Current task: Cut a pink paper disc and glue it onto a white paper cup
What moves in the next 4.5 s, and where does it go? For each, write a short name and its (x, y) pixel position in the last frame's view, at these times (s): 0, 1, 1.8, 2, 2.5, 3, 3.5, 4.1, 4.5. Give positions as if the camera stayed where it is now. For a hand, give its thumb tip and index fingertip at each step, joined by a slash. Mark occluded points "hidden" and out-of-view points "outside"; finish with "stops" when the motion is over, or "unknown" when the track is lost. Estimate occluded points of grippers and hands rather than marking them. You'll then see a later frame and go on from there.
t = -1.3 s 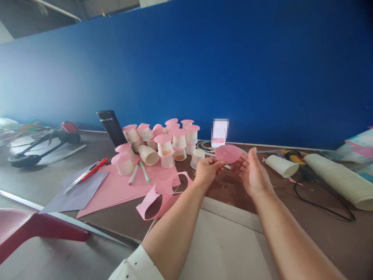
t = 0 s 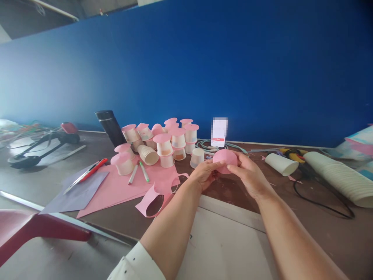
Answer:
pink paper disc: (225, 160) (222, 160) (228, 157) (229, 156) (229, 157) (229, 156) (226, 160) (226, 156) (247, 149)
left hand: (227, 160)/(225, 161) (227, 159)/(223, 162) (207, 143)/(216, 152) (206, 143)/(216, 149) (220, 151)/(218, 154) (217, 149)/(220, 154) (216, 149)/(219, 157) (221, 154)/(218, 161) (203, 151)/(189, 144)
right hand: (226, 164)/(225, 151) (225, 164)/(224, 152) (233, 161)/(231, 147) (234, 160)/(233, 145) (233, 160)/(234, 144) (234, 158)/(234, 147) (231, 160)/(229, 150) (230, 157)/(230, 149) (252, 152)/(256, 154)

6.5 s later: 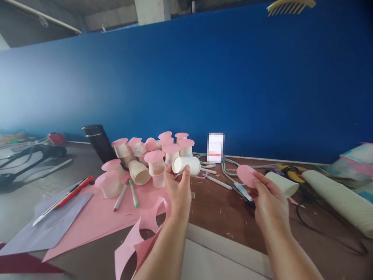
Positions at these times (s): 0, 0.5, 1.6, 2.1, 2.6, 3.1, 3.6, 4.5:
pink paper disc: (248, 176) (245, 177) (222, 187) stops
white paper cup: (186, 166) (187, 165) (223, 202) (220, 207) stops
white and blue glue stick: (243, 191) (243, 191) (245, 186) (248, 172) (223, 180) (220, 179) stops
clear glue stick cap: hidden hidden (238, 181) (240, 167) (210, 177) (209, 176) (208, 176) (207, 174)
left hand: (186, 165)/(176, 163) (188, 166)/(176, 163) (227, 207)/(219, 189) (232, 197)/(219, 177) (223, 181)/(220, 181) (220, 180)/(217, 183) (220, 179)/(217, 184) (217, 177)/(215, 182)
right hand: (251, 177)/(253, 172) (249, 179)/(253, 174) (245, 187)/(248, 181) (252, 176)/(249, 172) (230, 186)/(228, 173) (232, 179)/(227, 175) (235, 179)/(227, 173) (227, 180)/(224, 177)

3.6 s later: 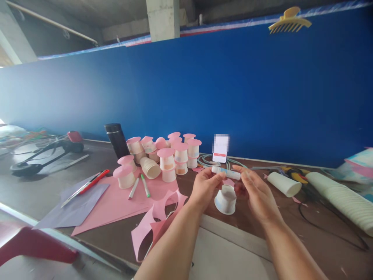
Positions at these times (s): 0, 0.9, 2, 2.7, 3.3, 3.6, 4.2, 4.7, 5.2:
right hand: (240, 172)/(232, 169) (233, 173)/(229, 173) (231, 175)/(231, 165) (231, 175)/(228, 168) (235, 173)/(228, 171) (233, 175)/(231, 165) (235, 173)/(229, 171) (233, 175)/(230, 168) (229, 177)/(227, 167)

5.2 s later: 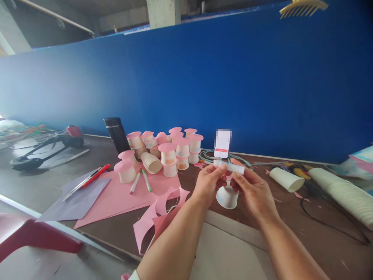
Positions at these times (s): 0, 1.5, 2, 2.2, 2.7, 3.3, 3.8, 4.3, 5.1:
white and blue glue stick: (230, 166) (246, 174) (248, 174) (245, 174) (237, 171) (240, 170) (239, 171) (241, 169) (231, 170)
clear glue stick cap: (217, 163) (200, 185) stops
left hand: (230, 164)/(226, 171) (240, 202)/(229, 187) (242, 203)/(229, 185) (245, 194)/(230, 170) (238, 175)/(234, 170) (230, 170)/(232, 167) (230, 170)/(231, 170) (217, 167)/(213, 158) (235, 171)/(228, 173)
right hand: (232, 172)/(230, 162) (241, 168)/(243, 176) (248, 163)/(247, 168) (248, 164)/(245, 166) (244, 165)/(238, 165) (247, 165)/(242, 163) (246, 165)/(241, 164) (249, 163)/(245, 163) (243, 166)/(236, 162)

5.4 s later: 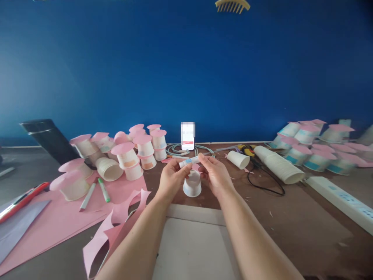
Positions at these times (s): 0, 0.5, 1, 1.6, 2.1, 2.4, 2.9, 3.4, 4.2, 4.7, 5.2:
white and blue glue stick: (189, 162) (188, 162) (187, 160) (188, 159) (215, 154) (203, 161) (203, 162) (204, 160) (203, 160) (204, 159) (202, 161)
left hand: (192, 162)/(188, 165) (191, 161)/(187, 165) (187, 159)/(186, 164) (189, 159)/(186, 165) (198, 172)/(184, 158) (203, 185)/(192, 174) (202, 185)/(192, 175) (201, 184)/(192, 175) (200, 184)/(194, 175) (196, 188)/(186, 161) (196, 186)/(188, 174)
right hand: (199, 154)/(196, 158) (198, 154)/(197, 159) (197, 155)/(194, 156) (197, 154)/(193, 155) (219, 145)/(215, 150) (201, 154)/(203, 159) (201, 154)/(202, 159) (201, 155)/(203, 153) (202, 154)/(205, 148) (204, 153)/(205, 150) (199, 155)/(203, 150)

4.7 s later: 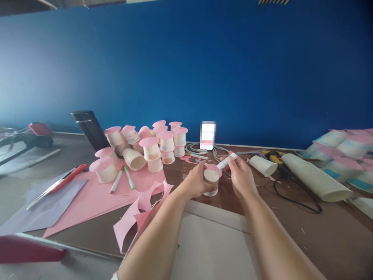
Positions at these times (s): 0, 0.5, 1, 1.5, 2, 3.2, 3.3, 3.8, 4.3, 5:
white and blue glue stick: (227, 161) (224, 162) (222, 164) (218, 164) (221, 163) (226, 162) (223, 163) (223, 163) (225, 160) (216, 163)
left hand: (217, 189)/(207, 161) (216, 186)/(207, 174) (219, 188)/(207, 175) (218, 190)/(208, 175) (217, 189)/(208, 176) (221, 192)/(207, 173) (219, 192)/(207, 176) (216, 190)/(209, 179) (222, 171)/(208, 158) (213, 166)/(210, 163)
right hand: (228, 154)/(227, 151) (223, 156)/(225, 151) (220, 157)/(223, 152) (216, 159)/(219, 151) (219, 157)/(223, 151) (228, 155)/(224, 153) (223, 156)/(221, 153) (221, 157)/(224, 150) (227, 154)/(226, 147) (224, 155)/(220, 158)

